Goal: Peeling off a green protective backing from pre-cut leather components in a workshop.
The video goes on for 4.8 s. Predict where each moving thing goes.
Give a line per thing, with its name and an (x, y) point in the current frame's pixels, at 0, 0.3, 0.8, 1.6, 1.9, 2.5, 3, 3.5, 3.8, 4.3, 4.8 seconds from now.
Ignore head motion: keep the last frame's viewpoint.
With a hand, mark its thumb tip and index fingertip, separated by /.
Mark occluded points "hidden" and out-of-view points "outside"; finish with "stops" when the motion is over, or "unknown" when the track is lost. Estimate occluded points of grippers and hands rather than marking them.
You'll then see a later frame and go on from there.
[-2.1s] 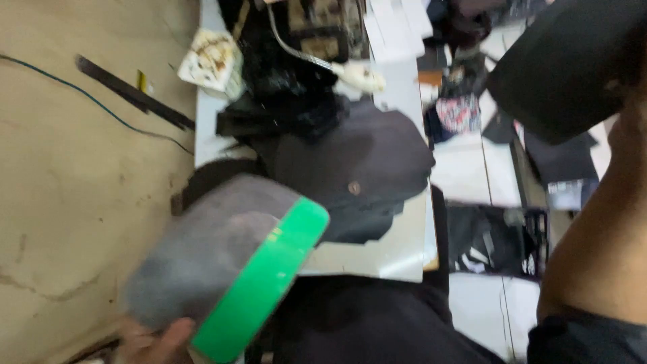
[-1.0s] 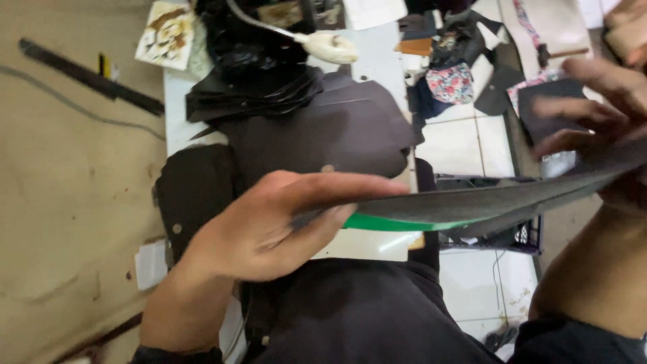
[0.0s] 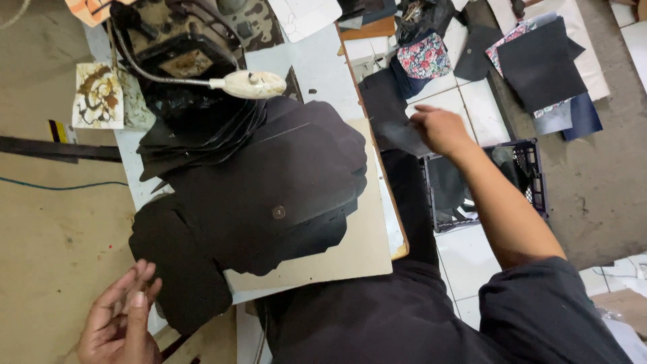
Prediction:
black rounded panel with snap: (182, 263) (182, 263) (189, 283) (169, 275) stops
dark leather flap lining with metal snap: (271, 182) (271, 182) (271, 182) (271, 182) (271, 182) (333, 179) (273, 216) (272, 226) (268, 226) (259, 230) (253, 228)
dark leather flap with white printed strip: hidden hidden hidden hidden hidden hidden (231, 261) (228, 277) (226, 276) (221, 273) (225, 255)
left hand: (139, 292)/(132, 274) (159, 287)/(168, 263) (154, 320)/(154, 301) (160, 297)/(111, 291) (154, 293)/(123, 276) (161, 338)/(132, 271) (217, 280)/(183, 236) (223, 293)/(211, 264) (226, 295)/(216, 272) (222, 286)/(211, 266) (221, 283)/(217, 270)
right hand: (419, 124)/(414, 123) (479, 106)/(481, 88) (248, 350)/(224, 349) (219, 245)/(201, 217) (236, 276)/(217, 230) (305, 134)/(303, 126) (220, 236)/(198, 216) (228, 272)/(227, 266) (229, 272)/(227, 271) (224, 284)/(217, 284) (229, 281)/(221, 280)

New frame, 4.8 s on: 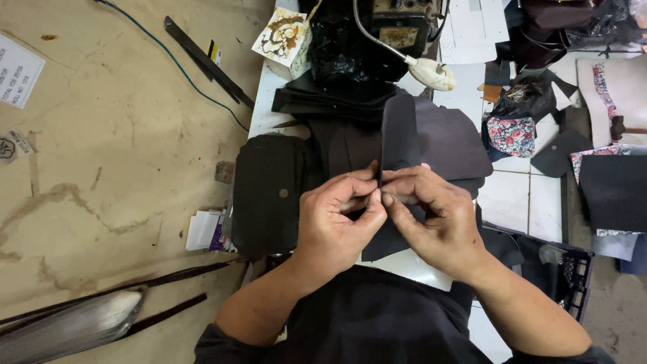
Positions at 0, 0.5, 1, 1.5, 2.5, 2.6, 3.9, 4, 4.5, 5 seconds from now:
dark leather flap lining with metal snap: (381, 179) (383, 181) (378, 180) (378, 179) (377, 182) (378, 183) (385, 192) (380, 193) (385, 177) (372, 166)
dark leather flap with white printed strip: (397, 174) (400, 174) (397, 175) (397, 176) (402, 178) (404, 179) (411, 192) (403, 193) (411, 170) (441, 164)
left hand: (381, 194)/(380, 183) (378, 197)/(380, 188) (377, 193)/(376, 190) (368, 190)/(372, 188) (371, 193)/(374, 190) (372, 193)/(374, 190) (385, 185)/(373, 174) (406, 192)/(382, 155) (391, 180)/(383, 187) (349, 164)/(346, 185)
right hand: (388, 196)/(382, 192) (391, 189)/(385, 188) (384, 193)/(377, 191) (385, 189)/(380, 190) (384, 187)/(382, 184) (387, 187)/(386, 185) (413, 176)/(434, 195) (402, 189)/(408, 185) (408, 208)/(405, 150) (478, 142)/(461, 152)

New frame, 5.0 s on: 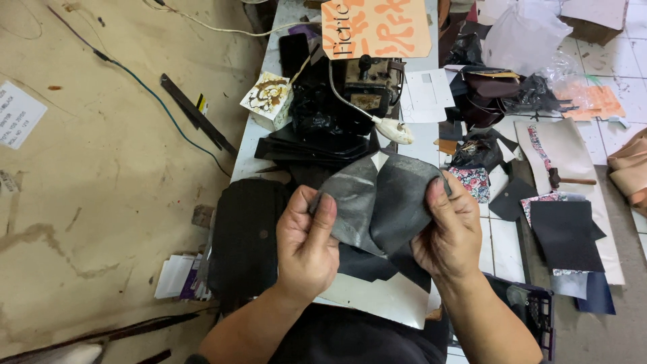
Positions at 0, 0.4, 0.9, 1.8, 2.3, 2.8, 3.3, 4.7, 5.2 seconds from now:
dark leather flap lining with metal snap: (349, 202) (373, 204) (352, 178) (324, 163) (340, 174) (307, 136) (319, 186) (318, 222) (331, 271)
dark leather flap with white printed strip: (404, 202) (407, 194) (395, 173) (350, 162) (409, 144) (334, 135) (373, 144) (359, 163) (501, 157)
left hand: (329, 203)/(327, 221) (373, 232)/(369, 233) (363, 217)/(362, 211) (376, 222)/(361, 205) (335, 215)/(345, 209) (377, 214)/(365, 201) (347, 235)/(350, 248) (365, 254)/(365, 234) (287, 312)/(284, 316)
right hand: (432, 185)/(420, 193) (401, 213)/(403, 177) (393, 210)/(391, 205) (384, 216)/(377, 210) (415, 181)/(409, 197) (377, 214)/(369, 194) (437, 174)/(425, 185) (405, 195)/(411, 211) (573, 141)/(561, 160)

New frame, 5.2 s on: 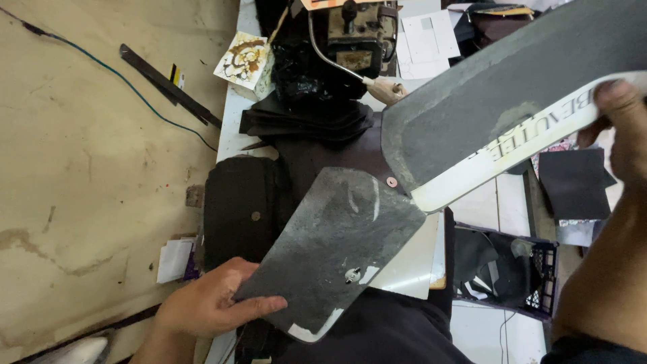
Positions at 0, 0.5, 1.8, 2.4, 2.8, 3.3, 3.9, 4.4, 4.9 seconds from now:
dark leather flap lining with metal snap: (329, 253) (170, 286) (239, 216) stops
dark leather flap with white printed strip: (516, 111) (617, 91) hidden hidden hidden hidden hidden hidden hidden
dark leather flap with embossed logo: (372, 157) (372, 157) (372, 157) (372, 157) (375, 156) (360, 205) (332, 171) (346, 187) (341, 180)
left hand: (282, 303)/(281, 305) (129, 338)/(133, 306) (241, 270)/(241, 241) (269, 263)/(258, 232) (295, 244)/(286, 213) (302, 220)/(309, 192) (324, 210)/(318, 169) (334, 209)/(330, 195) (320, 191)/(320, 191)
right hand: (605, 87)/(587, 110) (639, 128)/(644, 106) (476, 175)/(473, 163) (373, 217)/(360, 167) (374, 197)/(368, 168) (381, 157)/(372, 152) (337, 202)/(332, 182) (347, 196)/(343, 201) (338, 208)/(335, 190)

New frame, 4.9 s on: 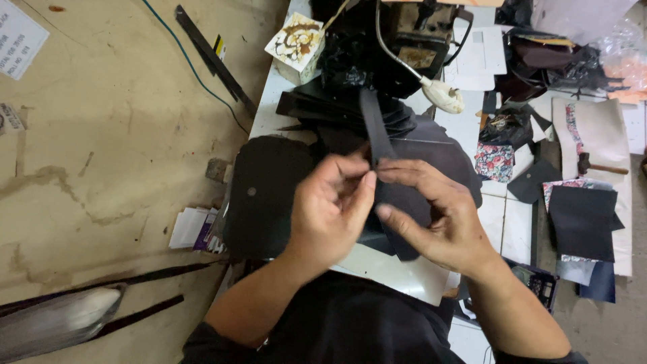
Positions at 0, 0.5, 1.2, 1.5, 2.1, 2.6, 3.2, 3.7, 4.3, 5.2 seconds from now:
dark leather flap with embossed logo: (386, 174) (374, 155) (388, 158) (388, 167) (378, 169) (364, 173) stops
left hand: (373, 180)/(372, 180) (380, 180)/(381, 154) (425, 213)/(430, 199) (413, 217)/(409, 160) (392, 219)/(396, 167) (361, 228)/(335, 177) (359, 214)/(360, 199) (363, 212)/(368, 207) (363, 215)/(368, 212) (368, 215)/(367, 213)
right hand: (392, 199)/(390, 181) (416, 203)/(403, 187) (431, 215)/(422, 204) (430, 215)/(416, 211) (408, 218)/(398, 214) (386, 219)/(380, 212) (369, 212)/(368, 202) (370, 211)/(367, 208) (373, 209)/(370, 211) (369, 205)/(363, 209)

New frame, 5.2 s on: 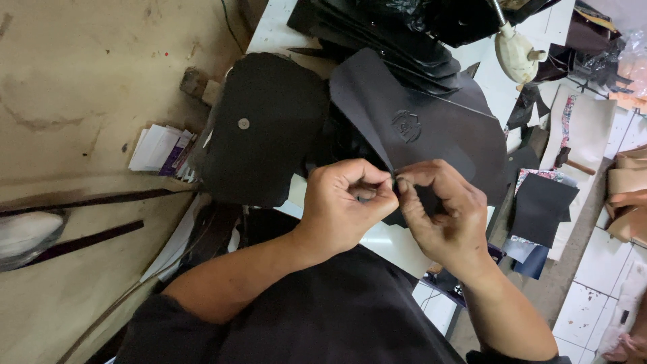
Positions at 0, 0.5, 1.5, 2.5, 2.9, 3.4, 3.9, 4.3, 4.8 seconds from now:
dark leather flap with embossed logo: (394, 136) (398, 137) (399, 136) (418, 130) (417, 132) (409, 134) (411, 137) (417, 140) (502, 91)
left hand: (393, 187)/(391, 183) (398, 186)/(399, 186) (387, 188)/(382, 180) (389, 187)/(393, 182) (414, 180)/(416, 173) (403, 188)/(403, 188) (403, 187)/(404, 194) (408, 179)/(412, 187) (441, 183)/(458, 145)
right hand: (404, 178)/(396, 181) (406, 183)/(401, 179) (393, 183)/(387, 184) (424, 183)/(428, 176) (431, 187)/(424, 180) (415, 188)/(416, 183) (417, 186)/(418, 181) (440, 180)/(428, 173) (499, 162)/(509, 95)

